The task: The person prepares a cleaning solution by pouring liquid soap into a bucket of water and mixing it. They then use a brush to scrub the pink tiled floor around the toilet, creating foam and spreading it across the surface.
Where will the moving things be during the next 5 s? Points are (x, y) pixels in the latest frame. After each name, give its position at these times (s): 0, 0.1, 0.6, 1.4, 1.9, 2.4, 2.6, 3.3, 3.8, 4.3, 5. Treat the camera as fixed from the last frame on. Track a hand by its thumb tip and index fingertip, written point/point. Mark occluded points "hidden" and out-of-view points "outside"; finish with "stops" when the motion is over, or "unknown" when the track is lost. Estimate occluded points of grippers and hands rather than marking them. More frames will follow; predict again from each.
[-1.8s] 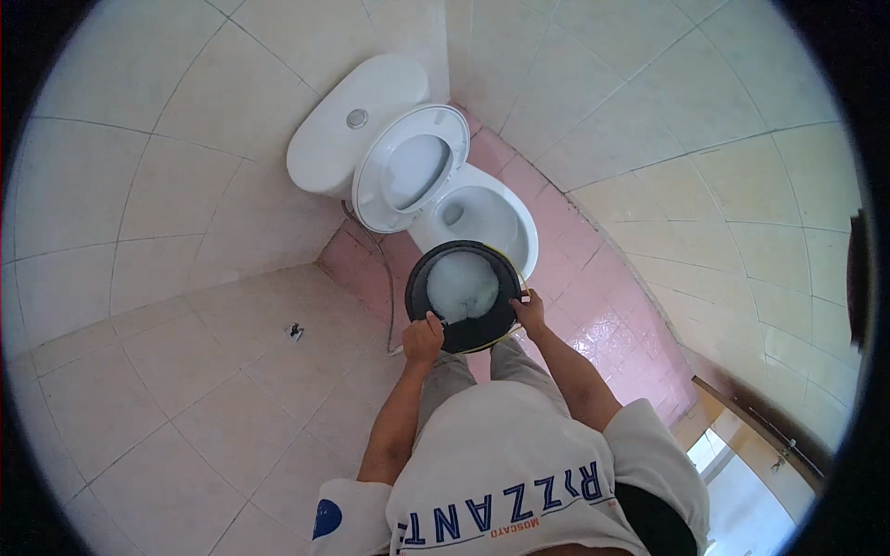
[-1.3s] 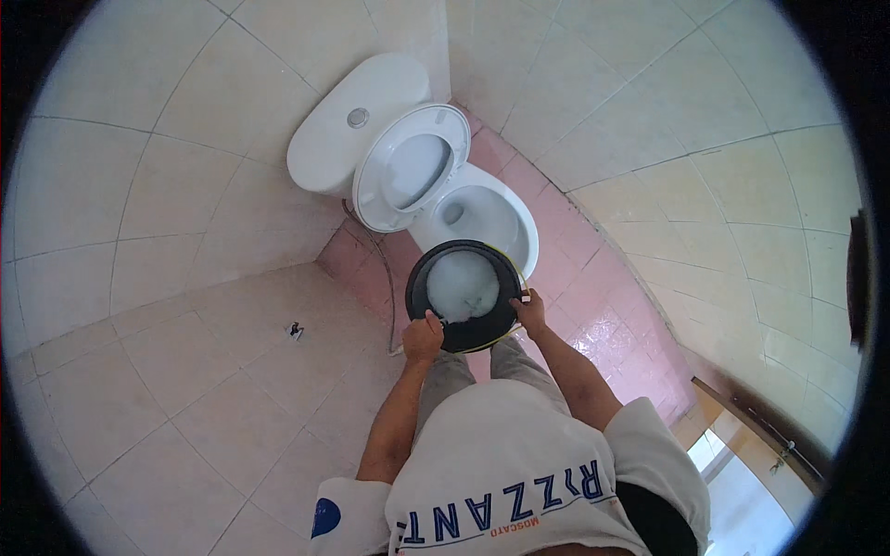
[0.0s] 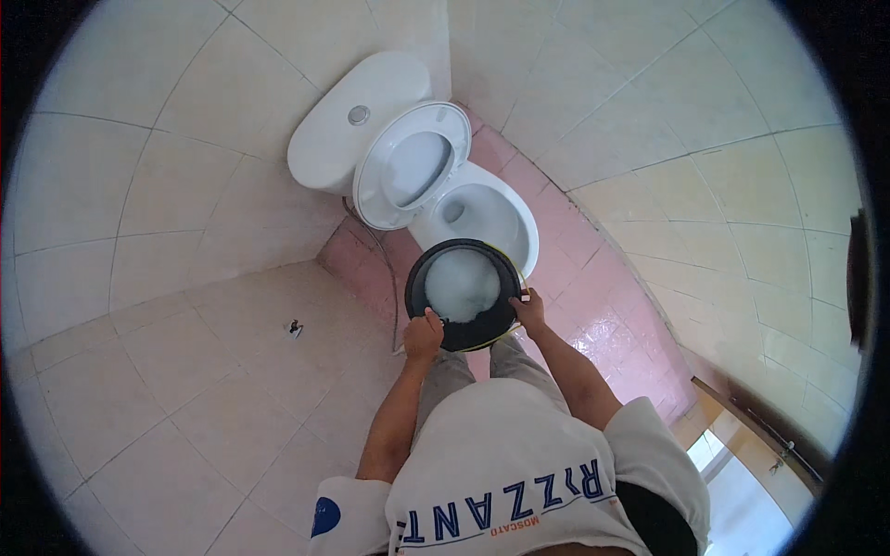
black bucket with yellow handle: (463, 295) (465, 295) (465, 293) (466, 293) (464, 295) (464, 295) (466, 294) (471, 292) (479, 290) stops
handheld bidet sprayer with metal hose: (432, 317) (434, 316) (434, 317) (435, 316) (433, 317) (434, 318) (441, 317) (341, 344) (272, 336) (277, 335) (288, 324)
left hand: (431, 309)/(429, 327) (432, 310)/(429, 329) (433, 311)/(430, 329) (431, 310)/(430, 327) (429, 309)/(430, 327) (430, 310)/(429, 329) (437, 308)/(436, 327) (357, 344)/(346, 340) (281, 335)/(272, 334) (289, 333)/(282, 331) (296, 328)/(287, 327)
right hand: (510, 299)/(517, 294) (511, 299)/(519, 293) (511, 299)/(518, 295) (512, 298)/(519, 294) (512, 299)/(519, 294) (512, 299)/(518, 294) (512, 298)/(519, 294) (516, 296)/(532, 295) (523, 294)/(537, 295) stops

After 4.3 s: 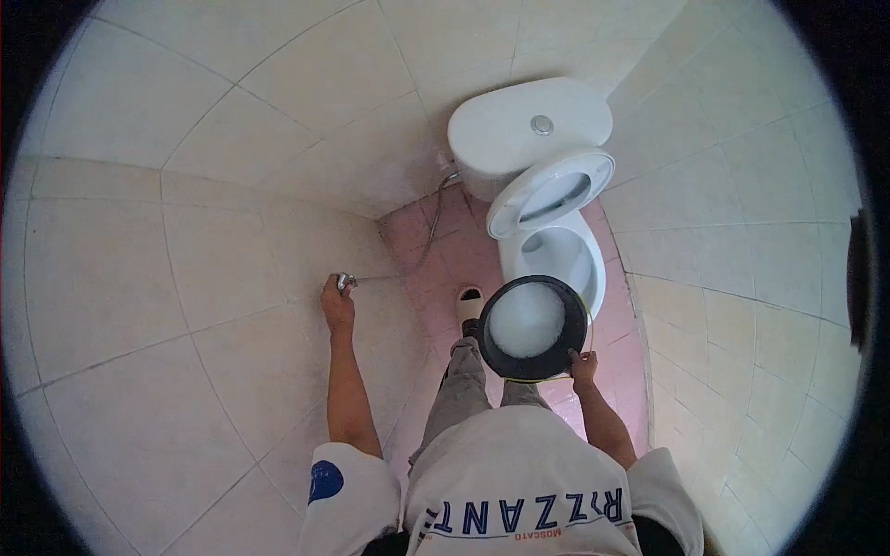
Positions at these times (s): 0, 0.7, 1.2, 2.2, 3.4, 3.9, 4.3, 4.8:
black bucket with yellow handle: (533, 328) (534, 330) (529, 329) (508, 347) (544, 440) (516, 437) (503, 437) (498, 444)
left hand: (350, 285)/(343, 278) (351, 282)/(343, 276) (473, 313)/(457, 293) (484, 381)/(460, 367) (560, 502)/(554, 497) (540, 495)/(534, 494) (496, 525)/(495, 532) (482, 536)/(480, 544)
right hand: (569, 349)/(580, 356) (569, 353)/(581, 358) (567, 350)/(579, 356) (491, 362)/(497, 371) (531, 454)/(540, 452) (508, 457)/(515, 450) (496, 454)/(498, 446) (514, 459)/(513, 452)

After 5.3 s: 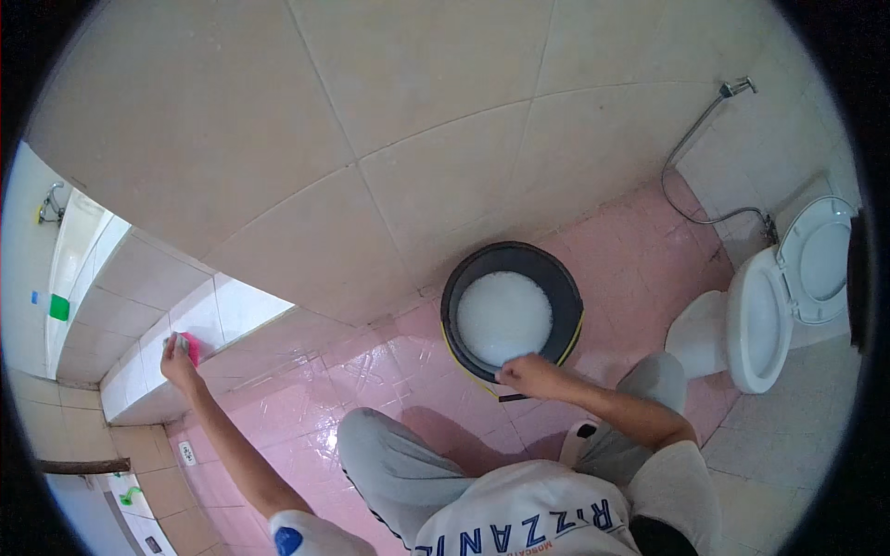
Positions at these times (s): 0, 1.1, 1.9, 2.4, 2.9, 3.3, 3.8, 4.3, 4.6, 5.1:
green scrub brush with pink bristles: (186, 347) (385, 346) (425, 346) (417, 355) (428, 347) (461, 340) (519, 349) (497, 348) (500, 348) (506, 345)
left hand: (180, 343)/(175, 334) (391, 356)/(395, 345) (399, 358)/(397, 348) (438, 346)/(423, 343) (424, 347)/(412, 342) (424, 342)/(421, 334) (474, 351)/(464, 344) (458, 352)/(452, 345) (444, 355)/(440, 349) (467, 349)/(461, 344)
right hand: (503, 376)/(507, 376) (511, 320)/(508, 317) (567, 234)/(565, 223) (572, 253)/(576, 253) (498, 310)/(499, 311) (675, 199)/(682, 189) (486, 334)/(484, 331) (638, 215)/(633, 212) (533, 257)/(533, 253) (500, 317)/(499, 314)

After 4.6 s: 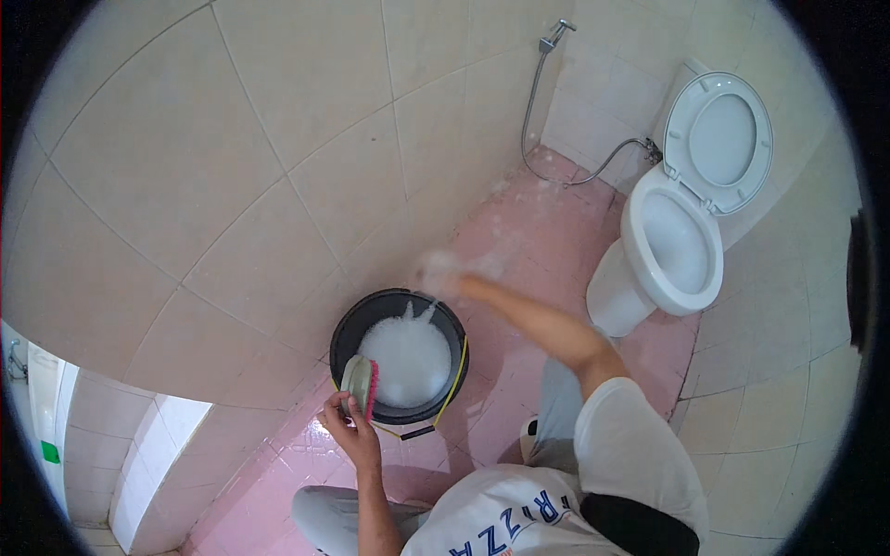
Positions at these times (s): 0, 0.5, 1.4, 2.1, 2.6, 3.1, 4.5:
green scrub brush with pink bristles: (359, 388) (365, 383) (379, 376) (376, 371) (366, 378) (383, 380) (391, 374)
left hand: (341, 408)/(337, 404) (356, 397)/(352, 394) (373, 388)/(366, 385) (374, 389)/(366, 388) (365, 386)/(351, 389) (381, 391)/(367, 392) (411, 395)/(389, 385)
right hand: (412, 293)/(415, 288) (397, 358)/(400, 354) (397, 369)/(404, 366) (480, 229)/(483, 220) (399, 387)/(407, 388) (559, 199)/(568, 191) (404, 358)/(408, 356)

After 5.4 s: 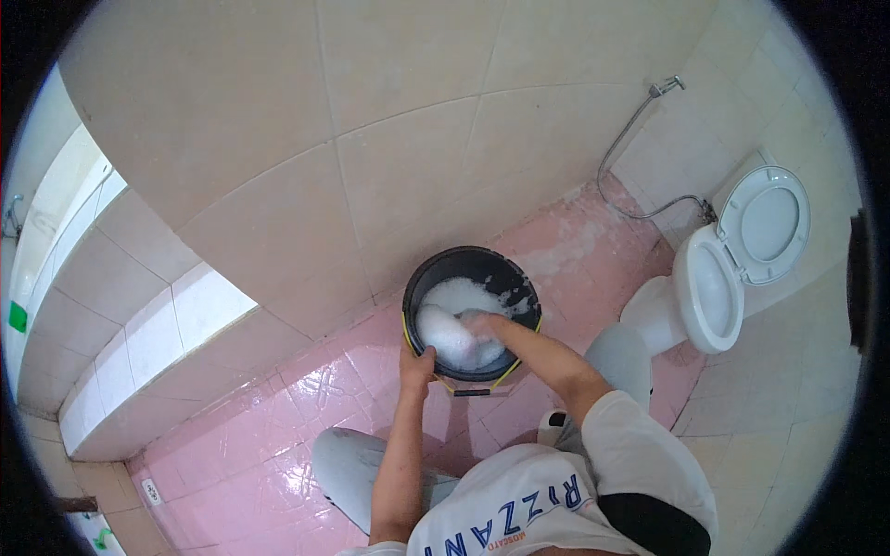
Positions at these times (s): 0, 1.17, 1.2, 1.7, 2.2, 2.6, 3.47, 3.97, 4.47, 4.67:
black bucket with yellow handle: (470, 316) (471, 277) (476, 271) (477, 268) (423, 299) stops
green scrub brush with pink bristles: hidden (466, 289) (461, 289) (517, 262) (534, 241) (505, 255) (474, 274) (526, 281) (539, 282) (513, 308)
left hand: (419, 356)/(404, 338) (425, 316)/(416, 295) (438, 309)/(434, 289) (450, 297)/(445, 281) (392, 331)/(383, 321) (467, 338)/(445, 302) (470, 358)/(444, 314) (464, 358)/(444, 311) (437, 337)/(448, 303) (439, 335)/(450, 302)
right hand: (444, 345)/(439, 340) (473, 289)/(470, 278) (467, 291)/(463, 279) (513, 269)/(516, 254) (515, 248)/(518, 245) (494, 263)/(500, 253) (478, 271)/(480, 256) (523, 281)/(529, 268) (536, 285)/(542, 277) (520, 304)/(526, 289)

